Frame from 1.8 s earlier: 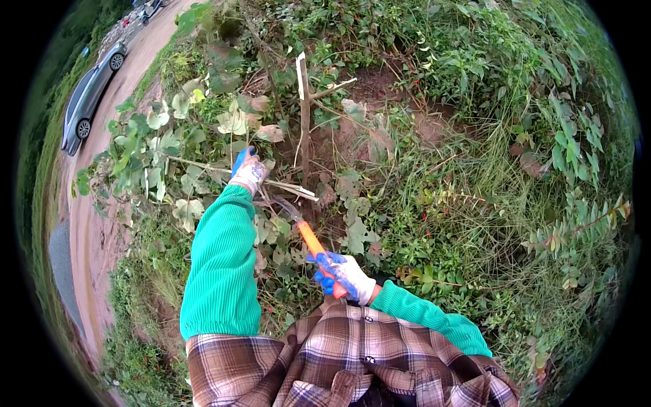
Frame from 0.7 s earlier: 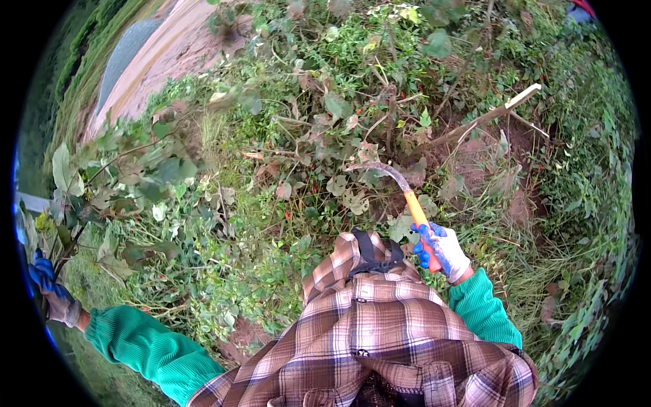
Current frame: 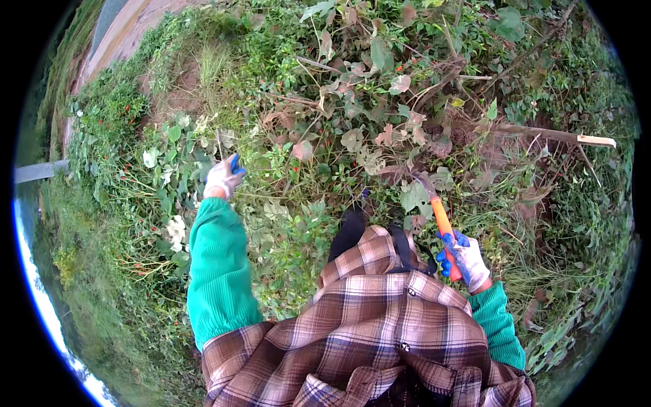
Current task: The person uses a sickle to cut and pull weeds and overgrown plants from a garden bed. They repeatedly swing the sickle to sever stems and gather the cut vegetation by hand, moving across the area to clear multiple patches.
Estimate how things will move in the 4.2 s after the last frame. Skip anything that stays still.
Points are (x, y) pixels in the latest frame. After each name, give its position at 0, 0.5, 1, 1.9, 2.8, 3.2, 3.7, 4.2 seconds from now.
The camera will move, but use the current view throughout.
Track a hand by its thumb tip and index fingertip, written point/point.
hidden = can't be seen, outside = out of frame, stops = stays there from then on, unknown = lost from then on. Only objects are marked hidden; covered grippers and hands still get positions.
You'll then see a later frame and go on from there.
sickle with orange handle: (435, 200) (426, 215) (422, 197) (453, 224) (527, 167) (478, 224) (466, 172) (513, 167)
thick woody stalk: (534, 132) (534, 132) (534, 132) (462, 69) (445, 37) (450, 42) (443, 41) (436, 25)
left hand: (244, 172)/(236, 155) (303, 156)/(311, 156) (157, 212)/(148, 217) (454, 107)/(449, 100) (449, 68)/(445, 66) (449, 80)/(444, 77) (444, 74)/(440, 70) (441, 62)/(437, 59)
right hand: (447, 237)/(440, 236) (437, 248)/(432, 248) (431, 234)/(427, 236) (438, 251)/(434, 247) (522, 176)/(518, 171) (472, 228)/(469, 226) (462, 181)/(456, 178) (506, 173)/(501, 170)

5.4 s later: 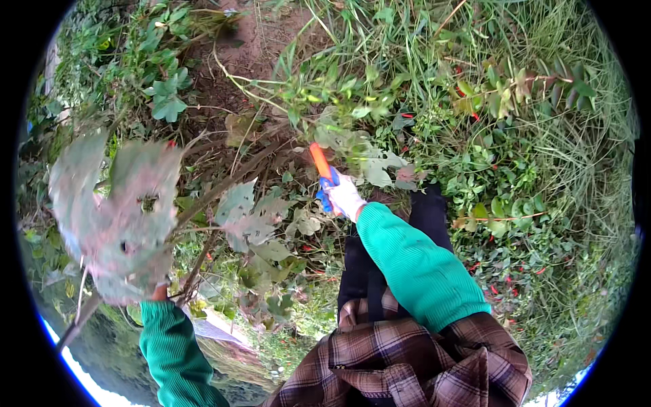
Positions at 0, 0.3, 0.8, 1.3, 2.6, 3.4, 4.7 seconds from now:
sickle with orange handle: (315, 149) (286, 154) (290, 155) (289, 156) (379, 195) (276, 156) (279, 160)
thick woody stalk: (181, 220) (203, 216) (215, 222) (237, 242) (233, 261) (288, 269) (329, 248)
slender woody stalk: hidden hidden hidden hidden (240, 204) (275, 235) (322, 222)
left hand: (152, 232)/(149, 224) (152, 255)/(145, 247) (179, 289)/(172, 288) (215, 308)/(207, 305) (227, 280)/(206, 264) (280, 281)/(263, 274) (335, 264)/(313, 256)
right hand: (327, 183)/(327, 183) (295, 176)/(295, 176) (301, 182)/(300, 181) (308, 190)/(311, 187) (397, 243)/(403, 218) (294, 170)/(301, 165) (315, 187)/(306, 164)

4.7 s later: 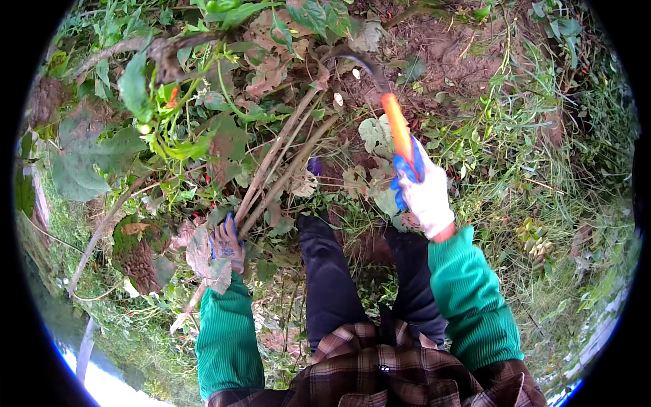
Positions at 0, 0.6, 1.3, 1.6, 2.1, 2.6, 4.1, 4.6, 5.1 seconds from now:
sickle with orange handle: (389, 98) (341, 77) (423, 110) (347, 102) (360, 79) (315, 80) (387, 125) (374, 90) (347, 47)
thick woody stalk: (254, 217) (246, 213) (254, 210) (253, 203) (251, 211) stops
slender woody stalk: (259, 178) (255, 180) (265, 186) (271, 176) (290, 165) hidden hidden hidden hidden
thin green stalk: hidden hidden hidden (272, 86) (272, 86) (254, 99) (275, 110) (267, 116) (267, 116)
thin brown leafy stalk: (132, 46) (132, 46) (132, 46) (132, 46) (132, 46) (132, 46) (132, 46) (132, 46) (89, 13)
left hand: (245, 241)/(228, 212) (240, 222)/(228, 196) (230, 222)/(231, 211) (229, 216)/(228, 209) (272, 206)/(269, 172) (238, 112)/(237, 79) (261, 162)/(255, 118) unknown
right hand: (399, 169)/(411, 139) (374, 112)/(383, 104) (427, 160)/(422, 156) (372, 144)/(381, 136) (365, 142)/(381, 124) (320, 119)/(328, 121) (374, 204)/(394, 176) (365, 163)/(391, 136) (339, 72)/(337, 78)

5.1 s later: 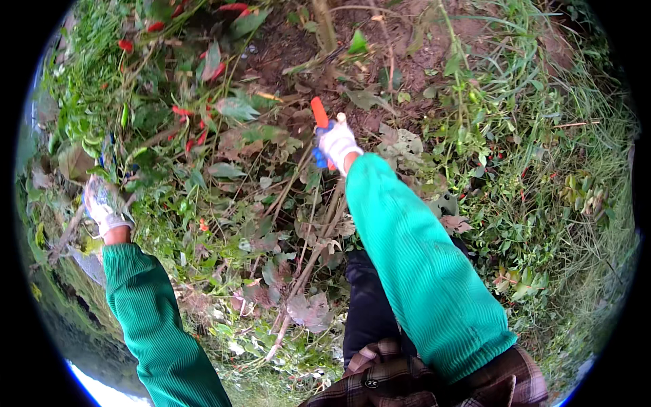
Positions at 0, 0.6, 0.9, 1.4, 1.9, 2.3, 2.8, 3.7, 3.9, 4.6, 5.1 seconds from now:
sickle with orange handle: (316, 102) (305, 111) (308, 118) (420, 130) (352, 100) (337, 101) (401, 177) (338, 179) (339, 173) (321, 186) (421, 243)
thick woody stalk: (308, 267) (308, 267) (308, 267) (308, 267) (308, 267) (308, 267) (308, 267) (308, 267) (308, 267) (308, 267) (339, 276)
thin brown leafy stalk: (107, 183) (216, 227) (196, 221) (217, 239) (253, 221) (253, 221) (253, 221) (281, 252) (293, 232) (359, 293) hidden
long curved leafy stalk: hidden hidden hidden outside outside (176, 75) (260, 325) (305, 234) (306, 232) (355, 277) (347, 250)
left hand: (130, 185)/(107, 172) (207, 251)/(203, 241) (194, 267)/(185, 262) (229, 295)/(203, 270) unknown
right hand: (323, 128)/(324, 133) (297, 140)/(301, 144) (312, 151)/(312, 155) (422, 183)/(418, 183) (356, 131)/(353, 139) (348, 122)/(349, 127) (420, 238)/(422, 216) (374, 207)/(374, 183) (377, 205)/(381, 181) (364, 205)/(361, 183) (456, 276)/(457, 248)

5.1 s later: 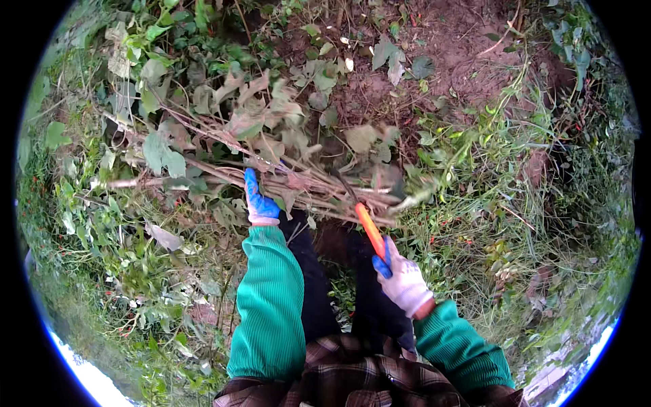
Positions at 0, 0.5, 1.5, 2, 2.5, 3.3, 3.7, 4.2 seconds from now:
sickle with orange handle: (360, 207) (526, 311) hidden (595, 267) (469, 260) (218, 124) (191, 227) (180, 257)
thick woody stalk: (244, 183) (323, 275) hidden hidden hidden hidden hidden hidden
red chili pepper plant: hidden hidden hidden (140, 234) (140, 234) (146, 130) (108, 131) (136, 206)
left hand: (251, 170)/(263, 158) (275, 191)/(296, 171) unknown
right hand: (378, 261)/(392, 233) (494, 373)/(526, 346) unknown

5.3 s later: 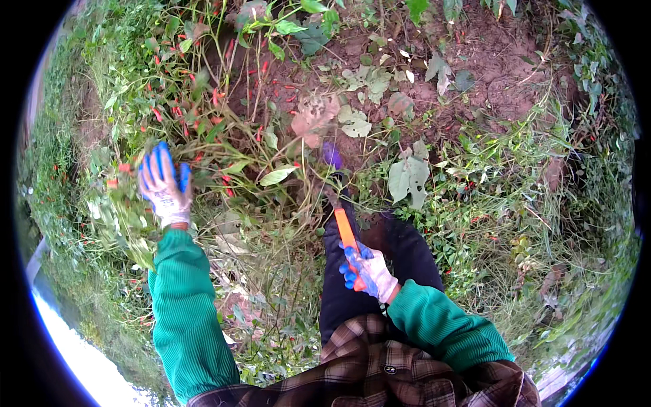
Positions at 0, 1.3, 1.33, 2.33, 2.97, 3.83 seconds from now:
sickle with orange handle: (339, 211) (236, 274) (235, 270) (337, 92) (292, 3) (255, 19)
red chili pepper plant: (178, 168) (175, 222) (174, 216) (188, 159) (179, 128) hidden
left hand: (186, 167)/(167, 146) (212, 283)/(201, 270) (212, 281)/(200, 266) (233, 211)/(223, 183) (247, 186)/(233, 169) (208, 30)/(208, 32)
right hand: (345, 250)/(340, 247) (267, 302)/(263, 282) (265, 298)/(262, 278) (342, 139)/(341, 140) (297, 31)/(299, 34) (261, 24)/(257, 26)

